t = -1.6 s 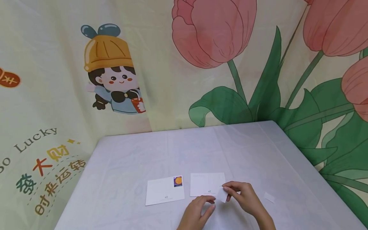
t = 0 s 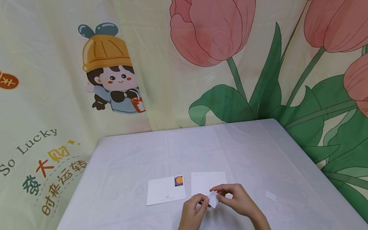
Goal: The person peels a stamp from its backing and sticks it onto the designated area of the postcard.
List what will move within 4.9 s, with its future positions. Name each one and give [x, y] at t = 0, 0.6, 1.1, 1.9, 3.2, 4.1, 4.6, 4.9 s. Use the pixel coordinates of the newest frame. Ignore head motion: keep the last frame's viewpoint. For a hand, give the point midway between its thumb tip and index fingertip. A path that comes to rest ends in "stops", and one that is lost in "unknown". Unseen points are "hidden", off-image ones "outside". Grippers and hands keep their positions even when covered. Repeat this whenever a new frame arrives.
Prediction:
small white stamp backing paper: [213, 199] [213, 196] [212, 199] [209, 199] [209, 194] [226, 183] [255, 179] [264, 184]
right hand: [203, 191] [204, 185] [199, 191] [199, 194] [201, 188] [218, 177] [248, 174] [257, 180]

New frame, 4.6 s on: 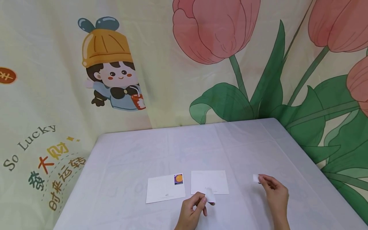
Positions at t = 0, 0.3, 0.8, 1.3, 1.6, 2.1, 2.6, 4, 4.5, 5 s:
small white stamp backing paper: [256, 178] [265, 184] [268, 189] [268, 190] [268, 190] [267, 190] [271, 191] stops
left hand: [198, 198] [198, 197] [198, 197] [198, 197] [198, 197] [197, 197] [198, 196] [196, 198] [191, 192] [190, 191]
right hand: [248, 174] [258, 179] [262, 185] [262, 187] [262, 187] [259, 180] [218, 181] [203, 193] [200, 197] [199, 197]

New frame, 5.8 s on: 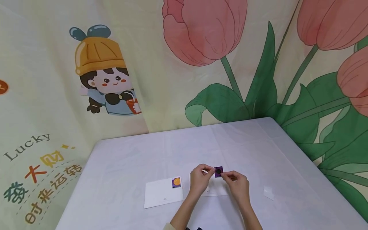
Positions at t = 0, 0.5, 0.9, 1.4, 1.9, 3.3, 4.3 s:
left hand: [204, 168] [205, 172] [205, 173] [204, 173] [204, 174] [201, 170] [195, 195]
right hand: [212, 173] [213, 177] [213, 178] [213, 178] [213, 179] [213, 179] [202, 178]

